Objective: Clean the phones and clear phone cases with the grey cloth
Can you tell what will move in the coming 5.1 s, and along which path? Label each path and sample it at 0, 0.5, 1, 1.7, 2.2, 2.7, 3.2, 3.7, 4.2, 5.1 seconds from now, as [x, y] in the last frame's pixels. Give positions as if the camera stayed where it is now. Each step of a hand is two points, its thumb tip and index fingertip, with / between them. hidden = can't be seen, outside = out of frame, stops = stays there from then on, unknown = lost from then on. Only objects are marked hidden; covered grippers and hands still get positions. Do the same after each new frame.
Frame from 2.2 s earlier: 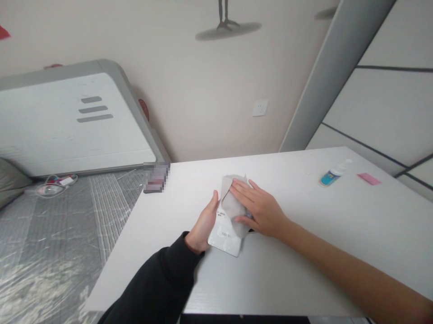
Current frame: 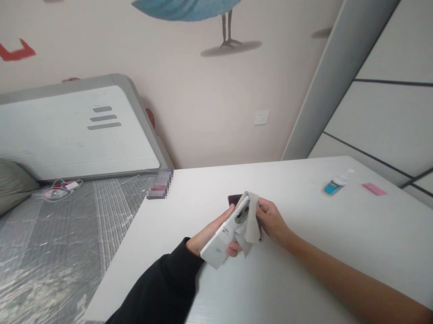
white phone with black screen: [227, 231] [233, 220] [230, 210] [222, 205] [232, 224] [232, 226] [222, 194] [231, 216] [229, 219] [221, 223]
grey cleaning cloth: [248, 224] [263, 192] [256, 196] [251, 195] [230, 198] [236, 197] [221, 219] [227, 209] [235, 203] [228, 196]
left hand: [235, 203]/[245, 233] [236, 210]/[241, 205] [219, 196]/[241, 198] [208, 191]/[230, 190] [232, 202]/[246, 204] [232, 204]/[245, 207] [212, 191]/[235, 196] [220, 199]/[231, 199] [222, 199]/[230, 200] [214, 194]/[230, 196]
right hand: [249, 204]/[242, 208] [266, 182]/[257, 185] [253, 198]/[245, 189] [256, 187]/[249, 186] [232, 252]/[223, 207] [231, 239]/[228, 198] [221, 272]/[214, 222] [222, 266]/[221, 210] [225, 243]/[230, 200] [227, 247]/[225, 225]

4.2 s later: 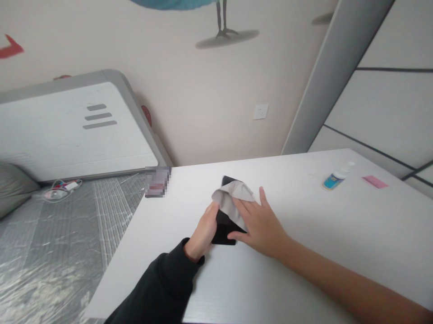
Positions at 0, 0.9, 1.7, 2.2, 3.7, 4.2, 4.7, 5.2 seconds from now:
white phone with black screen: [227, 216] [219, 220] [244, 241] [231, 211] [226, 193] [218, 184] [223, 184] [241, 194]
grey cleaning cloth: [233, 200] [226, 193] [238, 203] [229, 210] [224, 214] [222, 212] [229, 217] [245, 239]
left hand: [220, 196]/[227, 196] [212, 191]/[228, 192] [225, 196]/[249, 194] [214, 191]/[237, 190] [209, 189]/[233, 191] [213, 211]/[224, 191] [215, 226]/[230, 195] [224, 240]/[245, 209]
right hand: [223, 240]/[228, 196] [225, 244]/[224, 222] [224, 241]/[233, 212] [221, 262]/[219, 201] [221, 257]/[218, 231] [237, 208]/[239, 205] [242, 201]/[242, 198] [243, 198]/[237, 195]

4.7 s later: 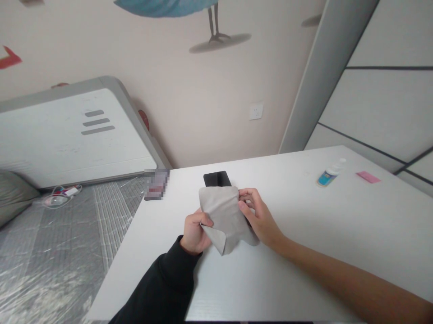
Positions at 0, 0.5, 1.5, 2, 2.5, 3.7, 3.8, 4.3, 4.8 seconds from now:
white phone with black screen: [219, 184] [237, 193] [246, 198] [233, 205] [237, 211] [226, 208] [227, 208] [227, 203] [225, 217]
grey cleaning cloth: [225, 217] [241, 237] [241, 203] [221, 204] [224, 209] [214, 201] [214, 201] [226, 206] [221, 212]
left hand: [212, 226]/[226, 195] [220, 239]/[241, 208] [245, 216]/[233, 187] [223, 200]/[228, 194] [224, 202]/[230, 198] [218, 196]/[219, 192] [217, 195]/[219, 190] [212, 193]/[238, 191] [211, 196]/[234, 191]
right hand: [238, 200]/[239, 197] [238, 198]/[233, 195] [245, 189]/[239, 190] [241, 205]/[233, 193] [239, 195]/[236, 200] [231, 220]/[229, 194] [225, 236]/[223, 196] [220, 242]/[232, 189] [218, 256]/[226, 199]

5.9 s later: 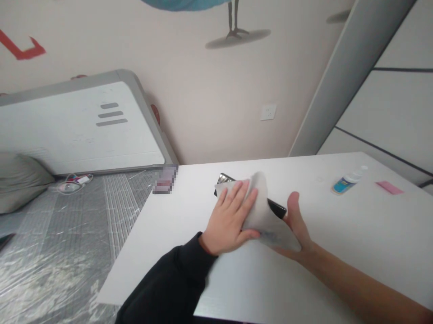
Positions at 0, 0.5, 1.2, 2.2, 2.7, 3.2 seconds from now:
white phone with black screen: [250, 205] [244, 209] [251, 213] [252, 217] [267, 224] hidden
grey cleaning cloth: [262, 214] [270, 225] [269, 233] [266, 227] [250, 216] [268, 230]
left hand: [264, 233]/[258, 193] [280, 254]/[281, 211] [268, 226]/[268, 191] [269, 233]/[265, 189] [253, 218]/[249, 180] [272, 239]/[274, 194]
right hand: [290, 195]/[232, 196] [239, 234]/[232, 196] [265, 192]/[227, 194] [270, 188]/[241, 194] [270, 184]/[235, 196] unknown

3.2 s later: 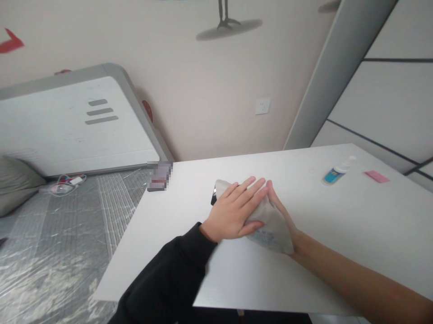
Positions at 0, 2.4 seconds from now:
grey cleaning cloth: [260, 221] [272, 222]
left hand: [264, 229]/[266, 186] [277, 227]/[282, 188]

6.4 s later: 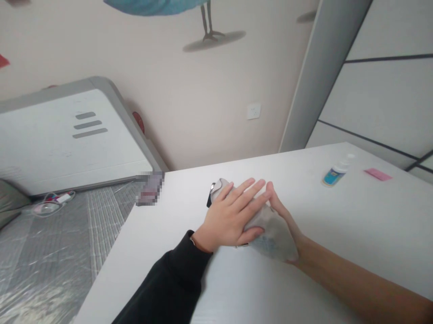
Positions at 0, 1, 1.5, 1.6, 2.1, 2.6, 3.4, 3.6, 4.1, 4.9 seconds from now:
white phone with black screen: [241, 212] [248, 231] [236, 213] [238, 209] [245, 213] [249, 218] [254, 229] [254, 224] [249, 229] [258, 217]
grey cleaning cloth: [262, 226] [241, 206] [233, 214] [231, 216] [235, 219] [241, 223] [237, 237] [237, 227] [238, 215] [244, 224]
left hand: [266, 236]/[269, 191] [233, 196]/[225, 168] unknown
right hand: [260, 184]/[230, 194] [259, 191]/[215, 199] [227, 219]/[218, 191] [229, 214]/[224, 185] [240, 205]/[236, 176] [255, 182]/[241, 180] [245, 188]/[251, 190] [246, 187]/[252, 188] [241, 195]/[252, 196] [251, 183]/[261, 189]

